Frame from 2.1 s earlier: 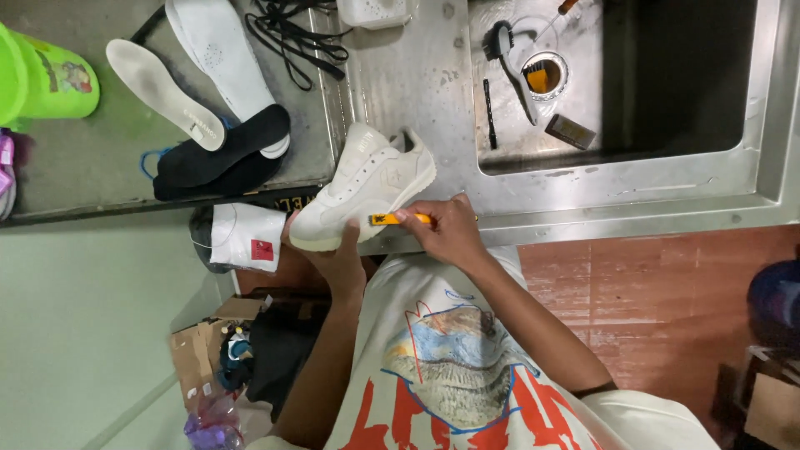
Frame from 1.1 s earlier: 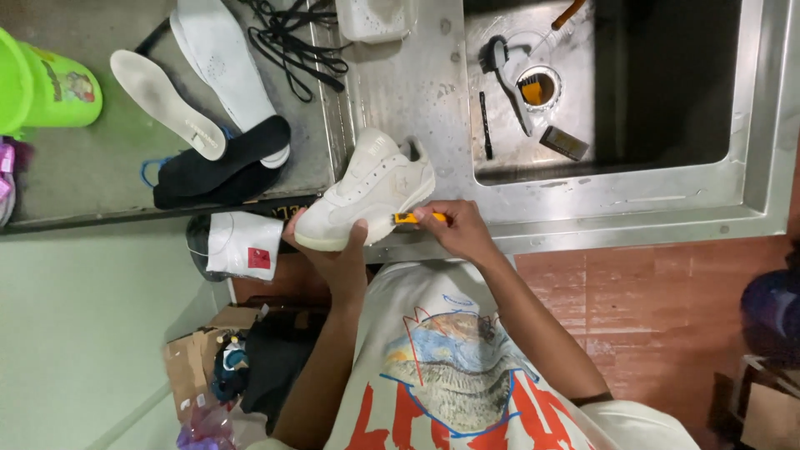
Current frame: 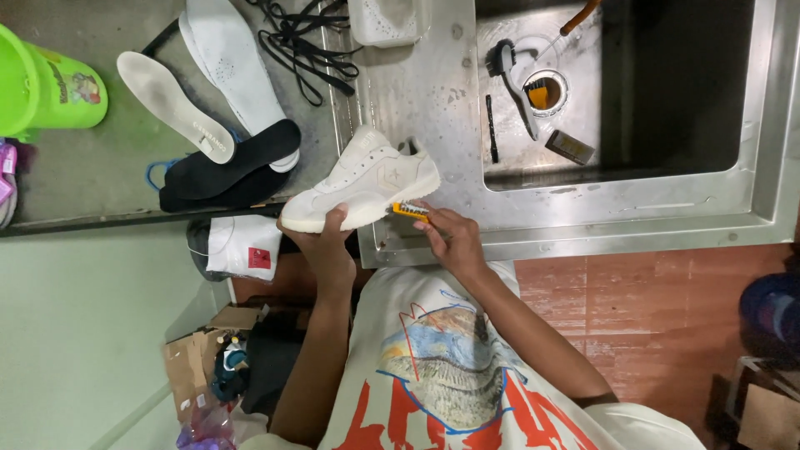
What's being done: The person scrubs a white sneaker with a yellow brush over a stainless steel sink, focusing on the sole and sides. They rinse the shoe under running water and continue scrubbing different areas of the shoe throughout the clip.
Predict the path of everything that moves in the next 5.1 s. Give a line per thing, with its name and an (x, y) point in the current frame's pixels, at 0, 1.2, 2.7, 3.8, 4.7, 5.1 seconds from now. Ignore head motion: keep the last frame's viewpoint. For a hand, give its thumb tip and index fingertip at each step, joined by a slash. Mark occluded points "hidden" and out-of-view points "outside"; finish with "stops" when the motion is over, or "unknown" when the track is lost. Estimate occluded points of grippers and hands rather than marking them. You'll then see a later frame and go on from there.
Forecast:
white sneaker: (365, 185) (368, 179) (368, 200) (369, 201) (371, 203) (382, 191)
yellow scrub brush: (418, 214) (414, 211) (459, 199) (444, 205) (447, 207) (517, 144)
left hand: (345, 199)/(292, 199) (356, 196)/(298, 185) (348, 223)/(303, 224) (347, 231)/(307, 224) (355, 227)/(304, 223) (351, 222)/(307, 214)
right hand: (419, 222)/(413, 208) (417, 217)/(412, 205) (458, 208)/(462, 201) (448, 219)/(445, 206) (449, 219)/(445, 212) (511, 159)/(505, 152)

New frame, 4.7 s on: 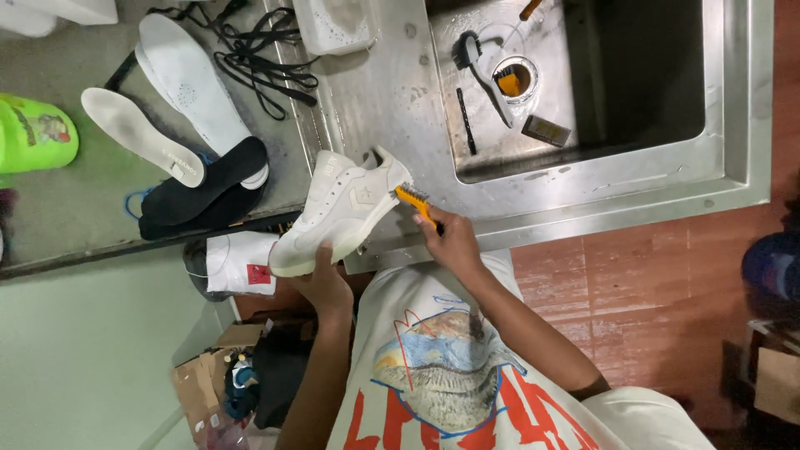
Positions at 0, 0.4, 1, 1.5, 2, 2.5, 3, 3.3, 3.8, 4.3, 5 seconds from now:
white sneaker: (342, 210) (349, 197) (488, 139) (512, 87) (519, 60) (521, 120) (503, 115) (475, 115) (451, 118) (422, 122) (418, 139)
yellow scrub brush: (419, 206) (481, 137) (606, 128) (625, 129) (625, 130) (648, 129) (629, 229) (654, 232) (652, 211) (654, 189) (617, 190)
left hand: (328, 235)/(278, 237) (319, 232)/(278, 227) (418, 137)/(363, 96) (590, 126)/(445, 84) (627, 171)/(497, 85) (552, 137)/(508, 107) (559, 153)/(448, 138) (520, 179)/(438, 155) (512, 188)/(432, 164) (467, 198)/(425, 175) (431, 200)/(416, 152)
right hand: (421, 218)/(417, 211) (476, 152)/(471, 145) (603, 124)/(559, 106) (619, 122)/(580, 132) (614, 128)/(591, 142) (663, 152)/(646, 139) (632, 232)/(626, 226) (669, 238)/(652, 222) (666, 215)/(649, 199) (659, 196)/(649, 181) (610, 192)/(602, 185)

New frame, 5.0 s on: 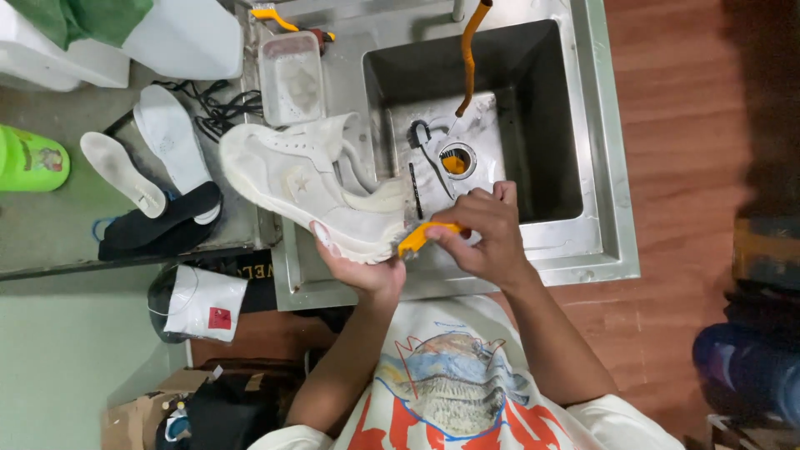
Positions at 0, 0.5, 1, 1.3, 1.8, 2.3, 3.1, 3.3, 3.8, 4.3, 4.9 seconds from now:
white sneaker: (312, 188) (332, 184) (319, 187) (326, 190) (350, 190) (337, 181) (341, 181) (342, 174) (355, 174) (355, 174) (364, 172)
yellow scrub brush: (431, 233) (397, 244) (409, 226) (458, 199) (467, 233) (443, 252) (452, 234) (447, 246) (443, 250) (441, 241) (453, 225)
left hand: (314, 233)/(317, 198) (304, 214)/(329, 177) (304, 221)/(319, 183) (294, 220)/(318, 182) (318, 207)/(348, 184) (311, 191)/(338, 162) (345, 204)/(358, 180) (341, 192)/(355, 170) (348, 189)/(362, 168) (344, 186)/(358, 166) (350, 178)/(366, 160)
right hand: (422, 232)/(425, 229) (396, 244)/(400, 239) (414, 226)/(423, 219) (453, 204)/(459, 195) (463, 256)/(461, 226) (443, 270)/(441, 259) (447, 248)/(452, 263) (445, 263)/(458, 286) (441, 266)/(457, 286) (437, 255)/(453, 275) (451, 239)/(453, 260)

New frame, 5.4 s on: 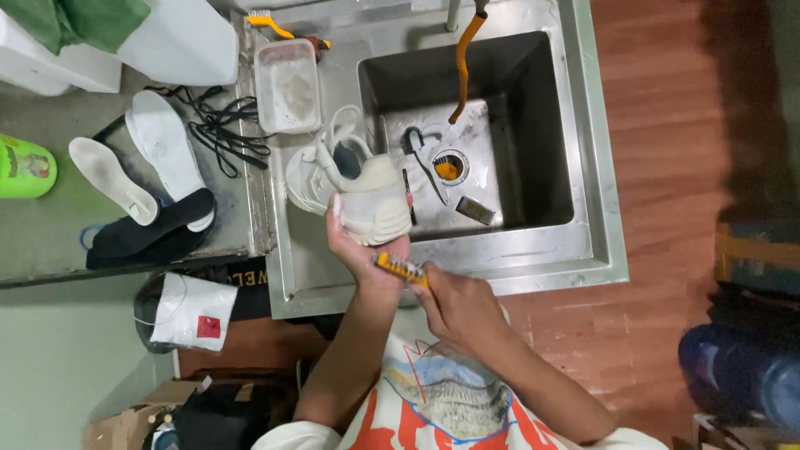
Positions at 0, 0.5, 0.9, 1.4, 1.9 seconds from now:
white sneaker: (350, 185) (326, 186) (318, 178) (327, 181) (306, 179)
yellow scrub brush: (408, 271) (484, 259) (435, 279) stops
left hand: (336, 195)/(348, 174) (320, 218)/(333, 189) (335, 234)/(346, 204) (327, 222)/(339, 195) (333, 238)/(332, 219)
right hand: (415, 288)/(425, 276) (481, 268)/(467, 248) (446, 285)/(441, 265) (441, 286)/(438, 275) (436, 285)/(437, 275)

